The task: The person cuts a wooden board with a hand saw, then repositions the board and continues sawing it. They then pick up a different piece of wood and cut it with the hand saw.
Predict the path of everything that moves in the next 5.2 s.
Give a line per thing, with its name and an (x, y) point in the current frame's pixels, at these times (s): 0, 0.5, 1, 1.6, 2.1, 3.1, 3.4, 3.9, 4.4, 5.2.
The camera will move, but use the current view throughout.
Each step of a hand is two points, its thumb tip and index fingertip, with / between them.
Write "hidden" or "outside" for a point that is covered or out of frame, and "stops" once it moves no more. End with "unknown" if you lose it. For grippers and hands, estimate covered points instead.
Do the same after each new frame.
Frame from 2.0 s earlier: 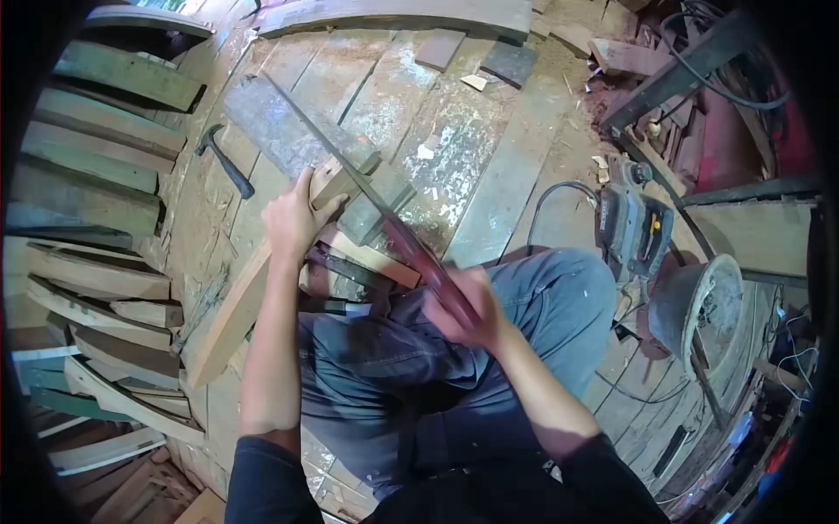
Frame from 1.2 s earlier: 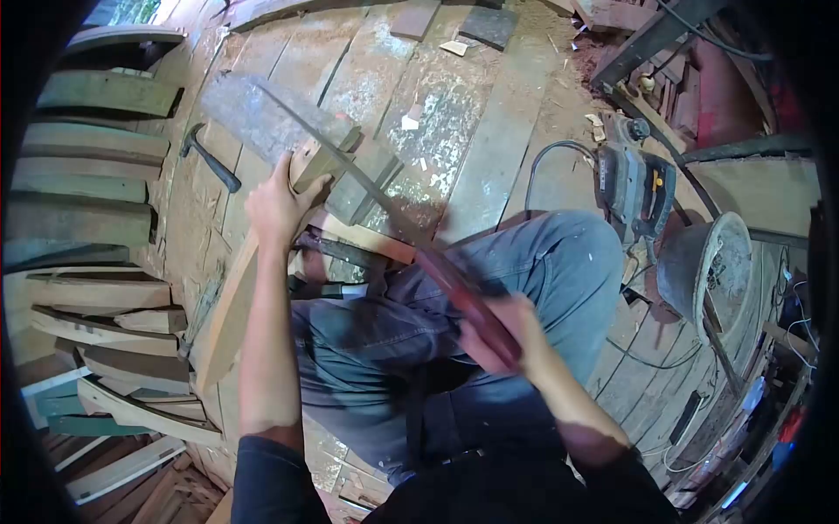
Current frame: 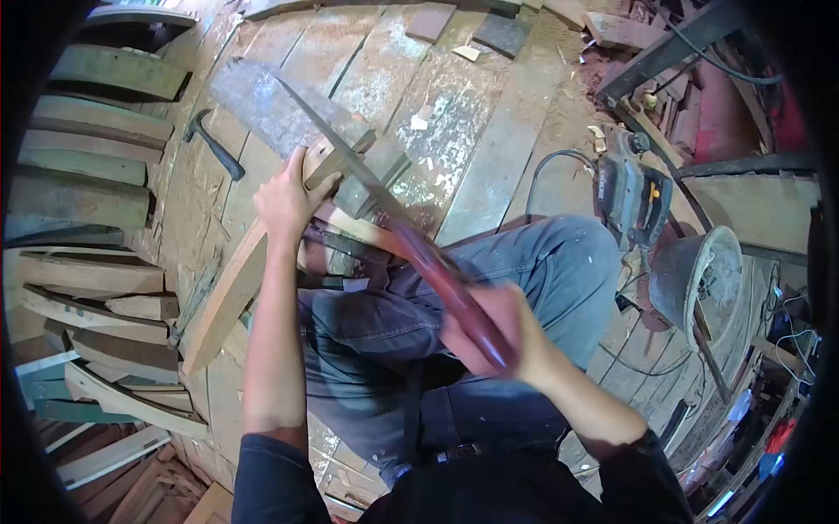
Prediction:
hand saw with red-brown wooden handle: (393, 214) (325, 127) (428, 277) (422, 283) (418, 262) (398, 232) (314, 157) (323, 169) (310, 164) (306, 139)
curved wooden board with dark-striped face: (256, 249) (250, 259) (248, 269) (237, 263) (236, 259) (237, 262) (233, 264) (237, 263) (236, 252) (235, 231)
left hand: (337, 179)/(305, 149) (336, 175)/(301, 146) (345, 203)/(317, 172) (328, 183)/(296, 149) (326, 181)/(296, 148) (319, 182)/(296, 150) (316, 183)/(294, 151) (321, 181)/(298, 151) (320, 176)/(293, 139) (313, 186)/(277, 137)
right hand: (447, 336)/(462, 332) (365, 199)/(380, 197) (494, 426)/(501, 424) (479, 409)/(492, 413) (479, 408)/(484, 404) (450, 361)/(460, 361) (370, 241)/(389, 245) (372, 241)/(390, 245) (357, 228)/(372, 231) (343, 194)/(362, 201)

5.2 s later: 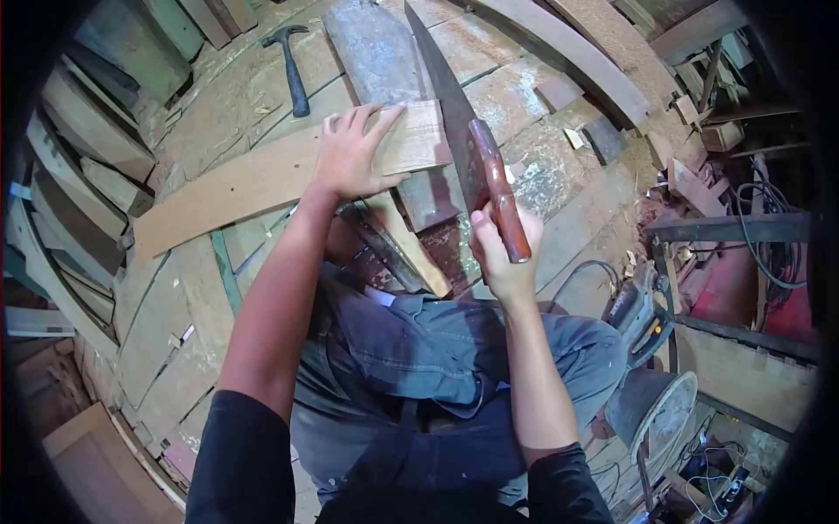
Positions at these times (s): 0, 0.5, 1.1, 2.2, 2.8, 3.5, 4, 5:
hand saw with red-brown wooden handle: (465, 135) (462, 131) (466, 185) (479, 191) (470, 188) (468, 200) (466, 194) (474, 228)
right hand: (470, 214)/(481, 231) (469, 204)/(480, 218) (466, 305)/(477, 316) (481, 309)/(486, 319) (475, 307)/(481, 317) (468, 329)/(477, 341) (465, 317)/(471, 328) (469, 372)/(476, 379)

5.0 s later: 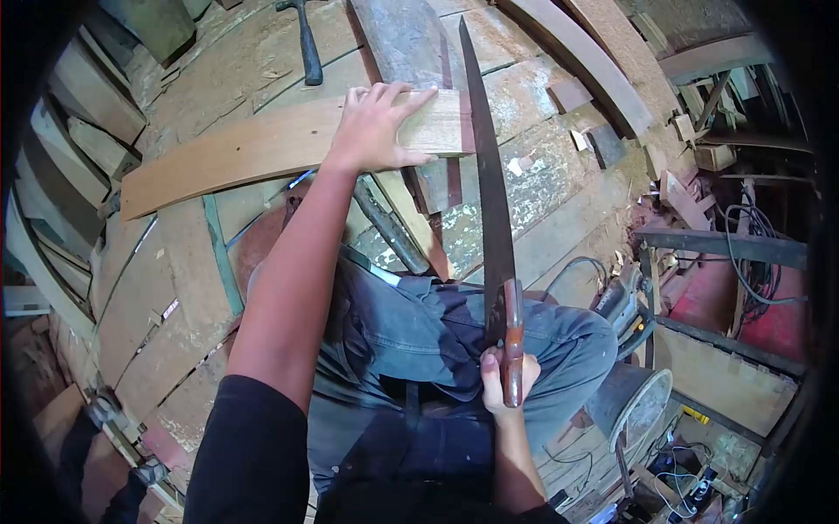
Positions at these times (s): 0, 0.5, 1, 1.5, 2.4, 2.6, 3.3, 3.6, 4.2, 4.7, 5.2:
hand saw with red-brown wooden handle: (496, 216) (492, 223) (502, 231) (509, 219) (525, 193) (572, 158) (546, 155) (542, 188) (511, 164) (497, 174) (490, 163)
curved wooden board with dark-striped face: (291, 139) (292, 139) (290, 142) (293, 142) (301, 130) (305, 107) (311, 86) (307, 112) (290, 114) (283, 111) (273, 110)
left hand: (429, 159)/(437, 91) (428, 156)/(436, 86) (427, 156)/(435, 88) (428, 157)/(435, 88) (425, 127)/(425, 84) (435, 86)/(423, 80) (425, 81)/(406, 49) (431, 114)/(409, 80) (431, 108)/(402, 76) (429, 99)/(406, 64) (434, 94)/(399, 71)
right hand: (483, 356)/(489, 362) (476, 353)/(484, 363) (491, 367)/(498, 372) (517, 341)/(525, 351) (531, 319)/(530, 328) (561, 284)/(556, 303) (540, 257)/(545, 274) (540, 310)/(546, 321) (495, 278)/(504, 291) (489, 306)/(494, 314) (475, 305)/(480, 309)

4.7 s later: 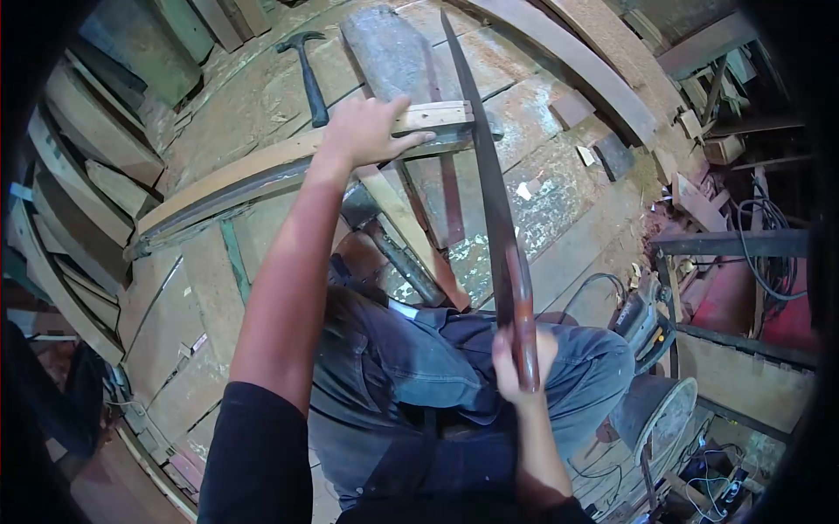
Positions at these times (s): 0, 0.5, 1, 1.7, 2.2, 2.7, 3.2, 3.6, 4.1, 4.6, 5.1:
hand saw with red-brown wooden handle: (497, 210) (491, 198) (499, 227) (495, 183) (495, 193) (489, 184) (492, 180) (494, 180) (491, 175) (494, 207) (500, 218)
curved wooden board with dark-striped face: (291, 161) (282, 161) (290, 162) (289, 160) (288, 162) (288, 157) (288, 158) (288, 158) (284, 157) (301, 145) (319, 137)
right hand: (496, 338)/(502, 345) (484, 337)/(490, 340) (494, 366)/(499, 371) (493, 315)/(501, 325) (489, 307)/(495, 317) (483, 310)/(489, 319) (487, 293)/(493, 303) (492, 298)/(497, 305) (490, 283)/(498, 290) (495, 311)/(508, 319) (497, 348)/(503, 342)

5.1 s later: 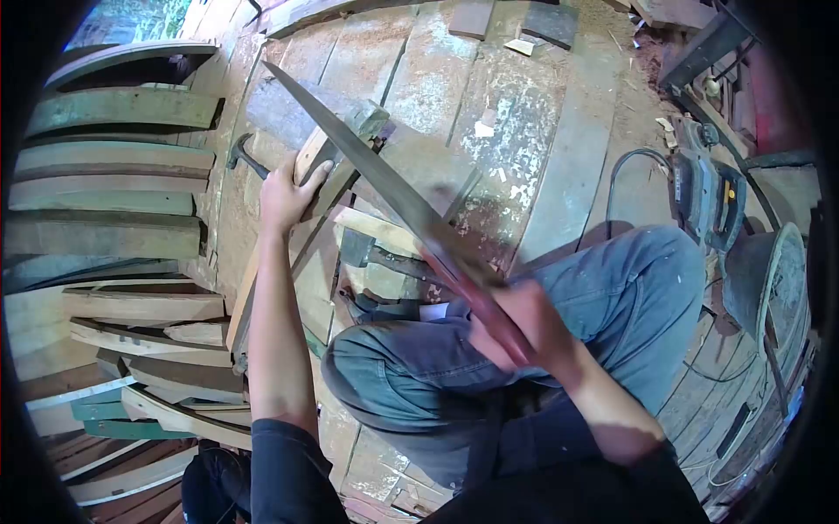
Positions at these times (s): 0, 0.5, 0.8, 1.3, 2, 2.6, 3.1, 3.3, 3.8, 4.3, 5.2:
hand saw with red-brown wooden handle: (409, 210) (421, 215) (386, 181) (420, 221) (394, 218) (432, 219) (436, 204) (381, 183) (415, 200) (390, 191) (415, 166)
left hand: (328, 165)/(306, 160) (327, 165)/(309, 159) (333, 167)/(308, 162) (322, 156)/(306, 154) (332, 166)/(288, 143) (330, 165)/(289, 144) (326, 167)/(287, 149) (328, 164)/(287, 146) stops
right hand: (479, 334)/(484, 324) (490, 326)/(494, 317) (445, 287)/(455, 278) (502, 358)/(522, 360) (465, 357)/(487, 367) (501, 363)/(517, 368) (512, 359)/(528, 365) (451, 291)/(464, 295) (485, 310)/(501, 313) (464, 312)/(474, 306) (496, 293)/(511, 292)

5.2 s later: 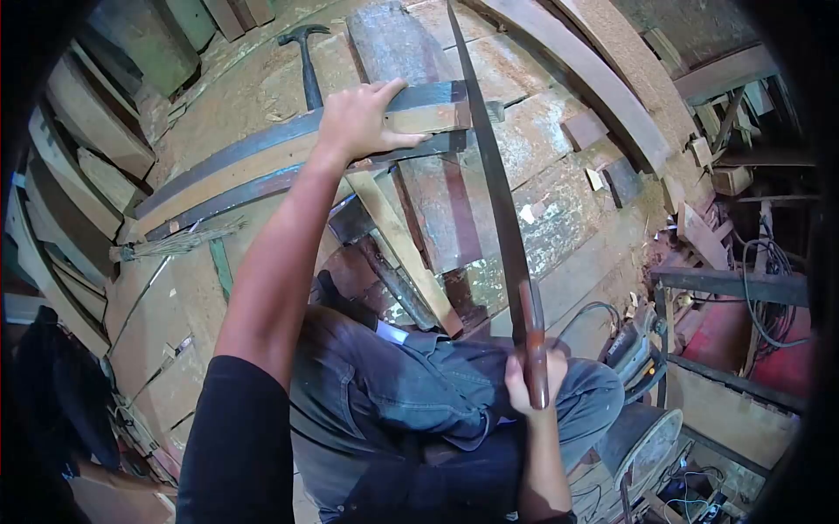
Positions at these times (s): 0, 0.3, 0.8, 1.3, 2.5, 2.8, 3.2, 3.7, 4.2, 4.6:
hand saw with red-brown wooden handle: (507, 216) (501, 204) (497, 207) (527, 252) (513, 228) (505, 223) (497, 212) (505, 228) (493, 216) (494, 215)
right hand: (506, 361)/(516, 366) (501, 332)/(509, 338) (500, 336)/(510, 343) (534, 399)/(536, 405) (516, 374)/(520, 373) (507, 374)/(512, 375) (490, 357)/(498, 363) (498, 372)/(503, 375) (477, 358)/(483, 367) (481, 358)/(487, 361)

